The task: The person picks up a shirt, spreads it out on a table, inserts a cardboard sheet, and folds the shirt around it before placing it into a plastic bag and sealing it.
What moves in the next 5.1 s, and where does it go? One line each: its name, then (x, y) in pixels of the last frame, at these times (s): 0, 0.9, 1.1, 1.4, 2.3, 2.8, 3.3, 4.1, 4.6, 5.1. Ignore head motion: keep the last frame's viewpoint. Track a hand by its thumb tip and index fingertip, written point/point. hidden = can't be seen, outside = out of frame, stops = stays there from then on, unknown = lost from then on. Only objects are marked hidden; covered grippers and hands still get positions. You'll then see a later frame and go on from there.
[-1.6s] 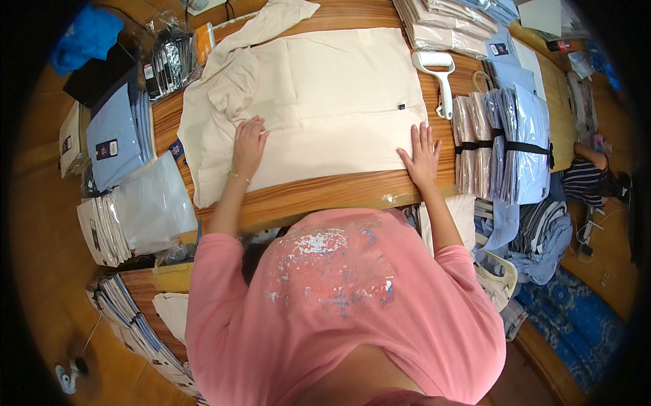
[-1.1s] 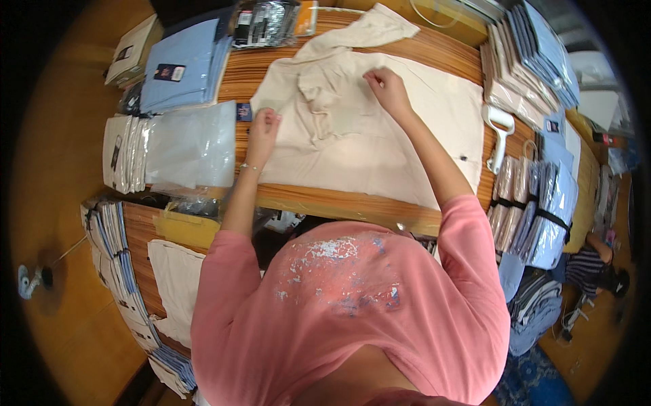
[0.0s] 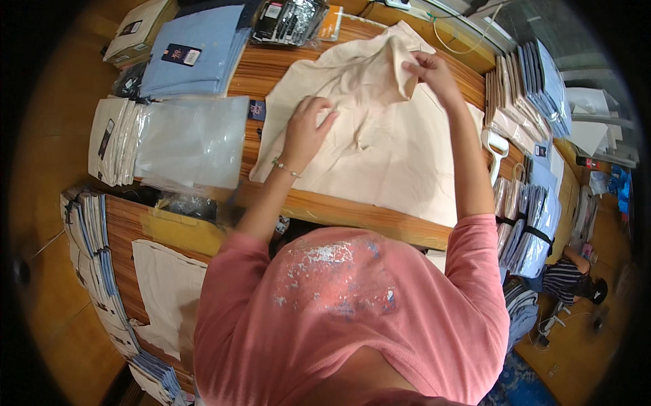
left hand: (335, 114)/(327, 105) (419, 210)/(413, 202) (385, 157)/(379, 151) (351, 131)/(349, 130) (341, 134)/(341, 133) (351, 142)/(346, 136) (360, 141)/(358, 138) (372, 143)/(372, 140) (320, 150)/(320, 144) (343, 148)/(338, 144)
right hand: (402, 67)/(400, 64) (376, 150)/(370, 143) (368, 148)/(361, 141) (363, 141)/(356, 138) (413, 154)/(412, 151) (358, 142)/(358, 140) (367, 143)/(366, 141) (387, 146)/(384, 143) (391, 141)/(389, 138) (366, 147)/(367, 146)

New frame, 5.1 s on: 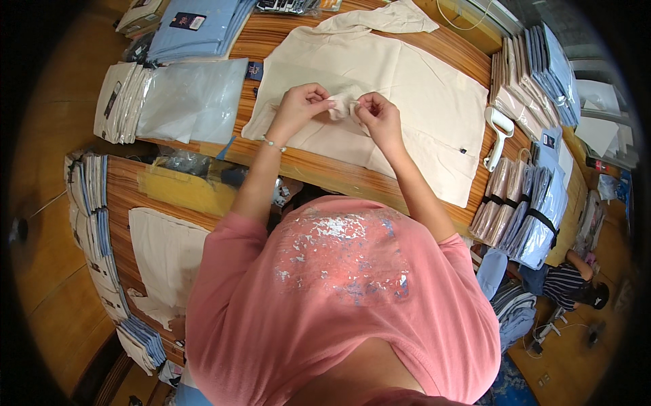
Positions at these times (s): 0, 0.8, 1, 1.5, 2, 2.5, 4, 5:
left hand: (333, 105)/(329, 103) (351, 106)/(345, 104) (351, 106)/(348, 101) (356, 108)/(359, 100) (353, 104)/(354, 101) (350, 102)/(350, 95) (352, 104)/(354, 102) (349, 99)/(346, 95)

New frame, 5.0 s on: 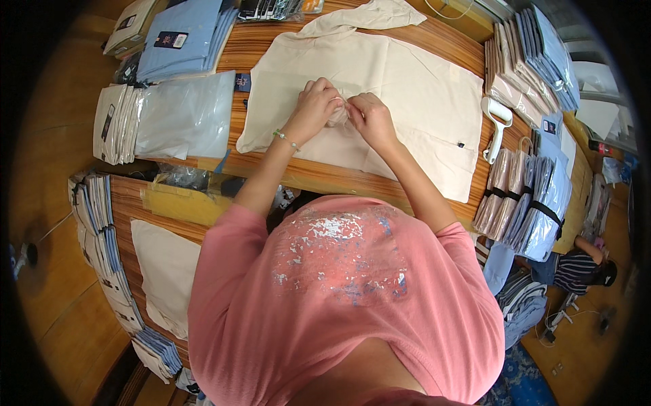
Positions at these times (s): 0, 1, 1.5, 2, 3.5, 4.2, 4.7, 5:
cream long-sleeved shirt: (361, 103) (362, 107) (372, 109) (375, 109) (376, 133) (346, 128) (350, 125) (357, 127)
left hand: (339, 103)/(336, 99) (262, 132)/(268, 129) (255, 139)/(240, 134) (315, 131)/(316, 112) (327, 145)/(327, 135) (323, 140)/(325, 139) (358, 112)/(357, 109) (400, 166)/(401, 159)
right hand: (348, 110)/(349, 104) (425, 148)/(416, 132) (428, 178)/(416, 164) (423, 153)/(426, 142) (475, 194)/(471, 184) (308, 48)/(306, 39) (367, 124)/(361, 122) (373, 139)/(367, 137)

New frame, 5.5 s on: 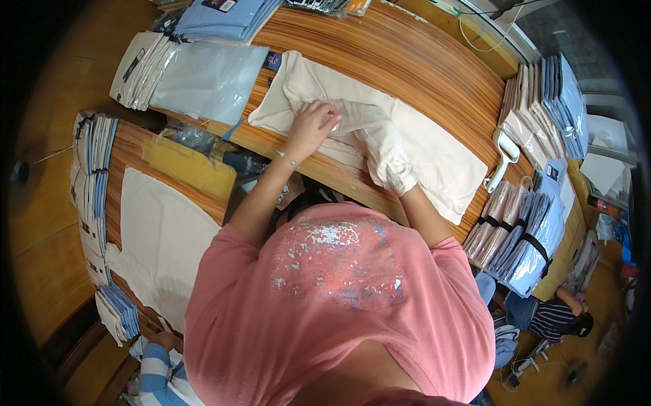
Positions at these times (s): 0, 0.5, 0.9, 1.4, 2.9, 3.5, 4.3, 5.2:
left hand: (343, 122)/(339, 116) (330, 110)/(330, 106) (333, 107)/(333, 103) (331, 100)/(330, 97) (341, 107)/(343, 104) (352, 104)/(354, 111) (349, 116)/(353, 108) (349, 111)/(350, 104)
right hand: (369, 143)/(364, 126) (359, 141)/(349, 124) (349, 125)/(342, 114) (352, 116)/(348, 114) (368, 112)/(370, 99) (359, 111)/(369, 102) (358, 117)/(367, 111) (358, 114)/(367, 112)

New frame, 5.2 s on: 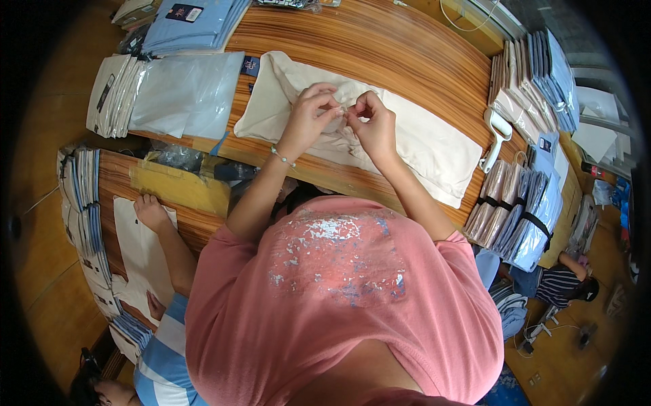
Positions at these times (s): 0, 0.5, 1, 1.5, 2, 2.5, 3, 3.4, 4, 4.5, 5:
cream long-sleeved shirt: (354, 125) (357, 124) (359, 124) (360, 124) (366, 127) (366, 128) (367, 128) (368, 129) (364, 128) (375, 130) (381, 134)
left hand: (339, 110)/(339, 103) (337, 102)/(335, 97) (338, 102)/(336, 101) (323, 91)/(328, 84) (322, 81)/(302, 88) (293, 74)/(288, 67) (274, 61)/(270, 60) (276, 63)/(269, 61) (310, 81)/(320, 64) (394, 148)/(408, 126) (424, 144)/(425, 138)
right hand: (348, 113)/(357, 110) (347, 107)/(350, 105) (345, 109)/(348, 106) (376, 127)/(374, 110) (430, 146)/(421, 128) (440, 139)/(438, 141) (430, 147)/(429, 143) (442, 146)/(440, 143) (437, 139)/(436, 135) (462, 165)/(474, 164) (448, 164)/(450, 146)

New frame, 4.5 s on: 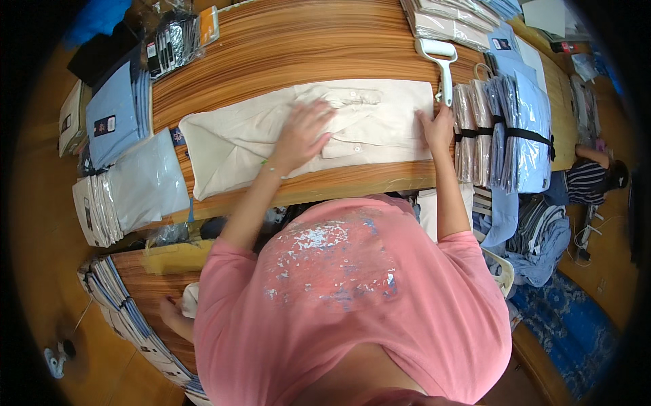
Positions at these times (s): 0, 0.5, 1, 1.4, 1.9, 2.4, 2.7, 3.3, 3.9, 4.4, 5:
cream long-sleeved shirt: (310, 127) (312, 130) (297, 131) (281, 136) (273, 136) (275, 138) (273, 136) (274, 139) (258, 123) (336, 134) (336, 138)
left hand: (331, 137)/(333, 108) (359, 116)/(362, 108) (377, 150)/(357, 119) (370, 159)/(362, 134) (221, 162)/(222, 153) (225, 162)/(219, 157) (224, 159)/(222, 155) (210, 154)/(217, 157) (203, 136)/(194, 134) (289, 189)/(297, 185) (296, 179)/(295, 173)
right hand: (420, 111)/(434, 103) (396, 122)/(391, 101) (389, 113)/(381, 101) (380, 89)/(370, 88) (260, 86)/(262, 78) (249, 90)/(249, 91) (249, 88)/(247, 88) (247, 89)/(244, 82) (274, 56)/(273, 48) (392, 185)/(379, 180) (375, 171)/(373, 169)

